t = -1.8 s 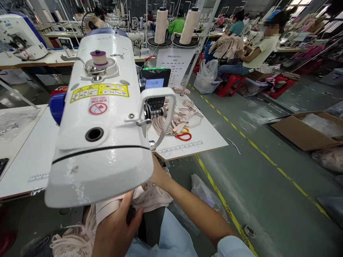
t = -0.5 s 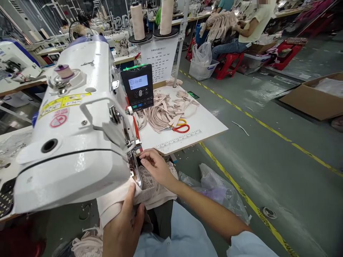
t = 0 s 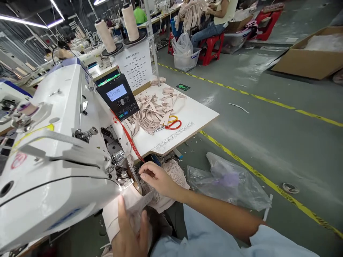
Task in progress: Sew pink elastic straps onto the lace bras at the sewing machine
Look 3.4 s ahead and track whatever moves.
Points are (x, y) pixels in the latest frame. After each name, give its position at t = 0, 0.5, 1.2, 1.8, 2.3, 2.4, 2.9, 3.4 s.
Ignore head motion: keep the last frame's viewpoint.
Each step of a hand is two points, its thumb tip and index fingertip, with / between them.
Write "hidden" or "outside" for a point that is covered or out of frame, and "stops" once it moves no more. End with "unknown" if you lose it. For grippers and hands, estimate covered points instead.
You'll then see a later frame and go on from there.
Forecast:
pink lace bra: (147, 196) (156, 195) (163, 197) (163, 199) (167, 191) (167, 190) (170, 185) (167, 191)
right hand: (142, 175)/(139, 175) (153, 206)/(155, 206) (175, 227)/(172, 230) (171, 241)/(166, 240) unknown

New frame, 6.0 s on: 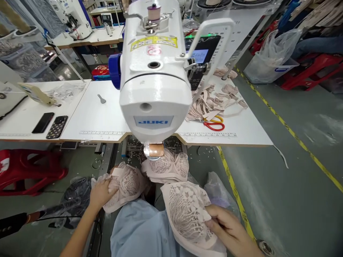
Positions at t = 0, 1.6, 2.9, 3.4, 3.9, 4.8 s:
pink lace bra: (182, 214) hidden hidden (169, 189) (181, 197) (173, 169)
pink elastic strap: hidden hidden (187, 117) (255, 137) (184, 167) (180, 143)

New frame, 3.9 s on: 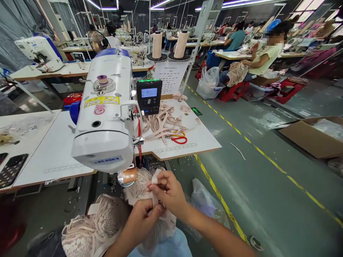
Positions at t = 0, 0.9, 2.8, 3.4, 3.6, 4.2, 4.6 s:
pink lace bra: (155, 223) (146, 194) (141, 193) stops
pink elastic strap: (155, 189) (150, 165) hidden (135, 172) (133, 171) stops
left hand: (165, 205)/(166, 217) (135, 187)/(140, 176) (129, 179)/(133, 174) (129, 181)/(132, 175) (127, 183)/(131, 177) stops
right hand: (153, 186)/(157, 178) (148, 160)/(145, 163) (132, 158)/(135, 161) (133, 159)/(135, 159) (131, 159)/(133, 158) (130, 157)/(130, 156) (132, 157)/(131, 157)

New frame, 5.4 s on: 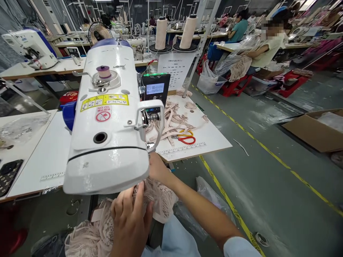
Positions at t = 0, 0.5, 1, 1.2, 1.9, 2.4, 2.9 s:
pink lace bra: (154, 200) (155, 198) (146, 199) (146, 201) (146, 206) (160, 224) (154, 244)
pink elastic strap: hidden hidden hidden hidden hidden (167, 183) (202, 190)
left hand: (146, 201)/(142, 183) (145, 198)/(143, 182) (119, 191)/(120, 183) (120, 191)/(124, 192) (122, 195)/(122, 205) (158, 223)/(152, 238) (124, 244)/(123, 253)

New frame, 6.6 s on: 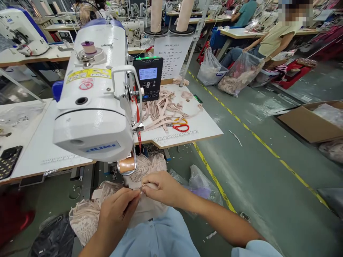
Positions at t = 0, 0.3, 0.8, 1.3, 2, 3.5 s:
pink lace bra: (145, 207) (146, 207) (146, 208) (138, 187) (133, 187) (142, 175)
pink elastic strap: (142, 189) (143, 191) (142, 191) (126, 165) (127, 166) hidden
left hand: (137, 197)/(141, 196) (138, 196)/(141, 197) (138, 193)/(138, 200) (117, 179)/(124, 170) (111, 176)/(125, 169) (122, 173)/(125, 164)
right hand: (144, 189)/(144, 193) (146, 195)/(144, 198) (143, 196)/(141, 195) (131, 163)/(137, 168) (132, 168)/(127, 166) (136, 156)/(127, 152)

